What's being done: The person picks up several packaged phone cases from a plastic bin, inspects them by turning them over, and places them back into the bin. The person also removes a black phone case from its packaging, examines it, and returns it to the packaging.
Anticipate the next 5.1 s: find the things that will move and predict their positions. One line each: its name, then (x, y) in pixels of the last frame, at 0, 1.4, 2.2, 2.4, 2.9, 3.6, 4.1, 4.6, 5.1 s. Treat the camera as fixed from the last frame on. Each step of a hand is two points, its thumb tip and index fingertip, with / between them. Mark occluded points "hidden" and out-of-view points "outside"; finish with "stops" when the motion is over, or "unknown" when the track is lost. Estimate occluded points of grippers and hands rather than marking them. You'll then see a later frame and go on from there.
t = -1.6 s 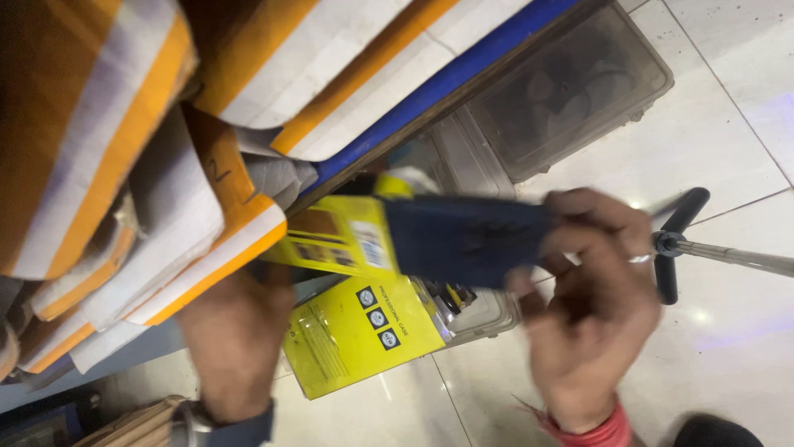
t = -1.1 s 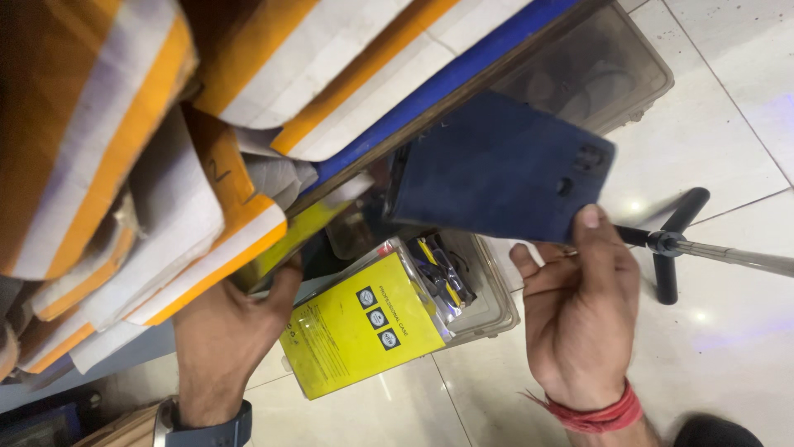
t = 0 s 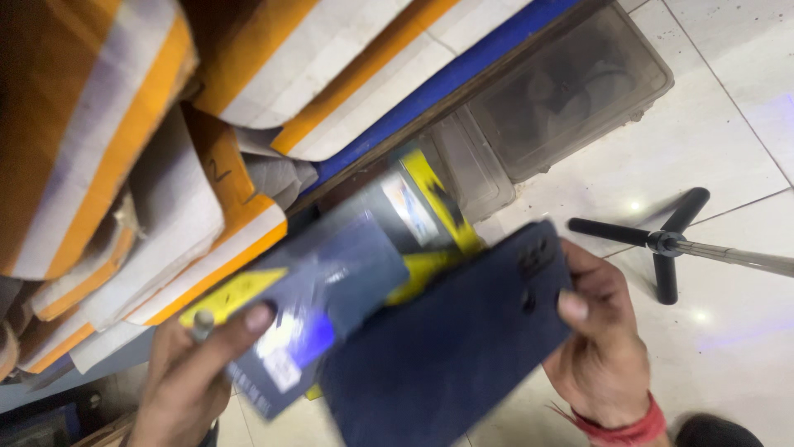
dark blue flip phone case: (447, 341) (417, 356) (512, 297) (529, 240) (488, 207) (423, 253) (428, 298) (487, 285) (467, 292)
yellow and black Burly case box: (329, 286) (317, 293) (302, 289) (289, 296) (293, 337) (372, 350) (281, 345) (303, 352) (283, 346)
left hand: (258, 325)/(265, 277) (148, 350)/(204, 271) (150, 373)/(178, 278) (134, 358)/(173, 278) (206, 426)/(228, 362) (353, 395)/(326, 298) (413, 375)/(411, 304) (360, 380)/(320, 270) (366, 377)/(305, 286)
right hand: (555, 292)/(517, 249) (498, 324)/(484, 303) (606, 244)/(559, 239) (622, 249)/(581, 233) (593, 237)/(550, 237) (542, 258)/(499, 250) (563, 272)/(526, 260) (603, 293)/(587, 277) (563, 268)/(578, 202)

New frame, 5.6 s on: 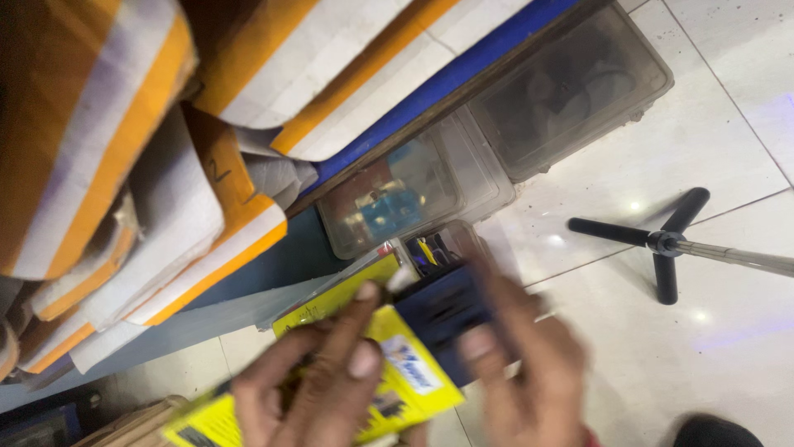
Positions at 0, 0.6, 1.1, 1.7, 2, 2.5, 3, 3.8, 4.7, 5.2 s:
yellow and black Burly case box: (323, 395) (347, 349) (349, 348) (331, 361) (330, 367) (342, 338) (346, 333) (355, 330) (323, 310) (323, 310)
left hand: (403, 356)/(379, 322) (385, 348)/(369, 326) (426, 368)/(373, 341) (416, 369)/(391, 334) (407, 381)/(395, 319) (408, 383)/(384, 260) (388, 376)/(341, 269) (393, 367)/(348, 247) (547, 440)/(537, 397) (407, 246)/(390, 229)
right hand: (483, 323)/(485, 249) (418, 377)/(438, 338) (445, 344)/(458, 318) (428, 382)/(435, 346) (419, 372)/(423, 344) (422, 331)/(428, 315) (413, 334)/(415, 311) (476, 285)/(471, 276) (539, 254)/(528, 245) (428, 222)/(422, 155)

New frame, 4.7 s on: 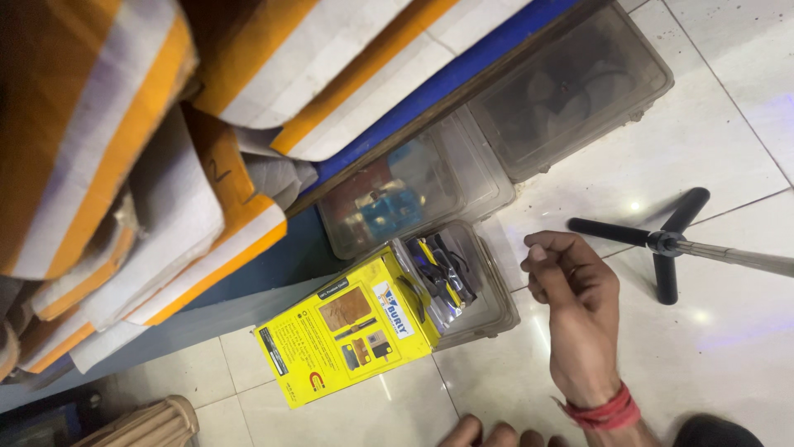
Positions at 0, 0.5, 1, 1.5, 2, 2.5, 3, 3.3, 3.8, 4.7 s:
yellow and black Burly case box: (344, 332) (344, 332) (344, 332) (344, 332) (344, 332) (344, 332) (356, 326) (357, 326) (354, 323) (367, 323)
yellow case pack in clear plastic: (432, 283) (432, 283) (432, 283) (432, 283) (432, 283) (422, 288) (415, 292) (429, 323) (433, 322) (438, 319)
left hand: (544, 439)/(534, 395) (404, 246)/(387, 229) (408, 270)/(404, 234) (448, 363)/(442, 331) (465, 364)/(451, 329) (425, 324)/(391, 273) (394, 388)/(338, 236) (374, 381)/(339, 267) (386, 365)/(332, 269) (382, 367)/(351, 274)
right hand: (536, 253)/(525, 244) (424, 222)/(418, 155) (378, 264)/(365, 162) (276, 407)/(276, 407) (255, 419)/outside (363, 285)/(330, 222) (401, 365)/(355, 214) (414, 381)/(354, 244) (428, 341)/(350, 245) (441, 349)/(355, 243)

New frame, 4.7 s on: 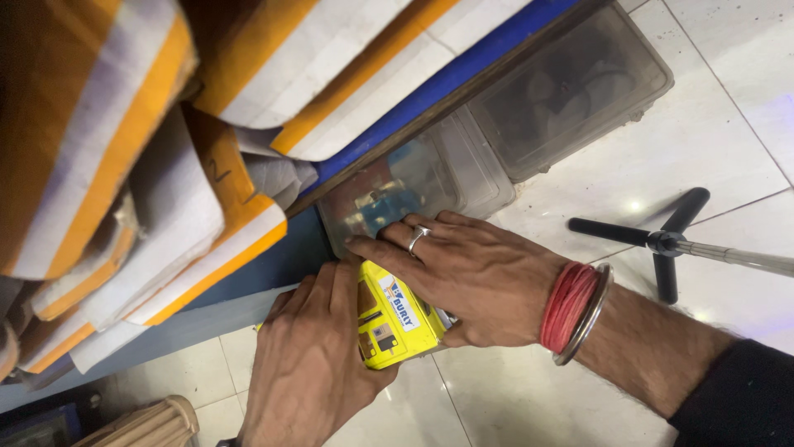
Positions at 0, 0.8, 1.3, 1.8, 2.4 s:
yellow and black Burly case box: (370, 323) (369, 320) (372, 320) (352, 327) (350, 328)
left hand: (385, 366)/(354, 273) (390, 362)/(356, 266) (393, 359)/(365, 262) (310, 341)/(258, 262) (259, 316)/(310, 317)
right hand: (444, 348)/(359, 242) (424, 351)/(369, 237) (436, 345)/(378, 243) (439, 349)/(374, 245) (413, 375)/(360, 231)

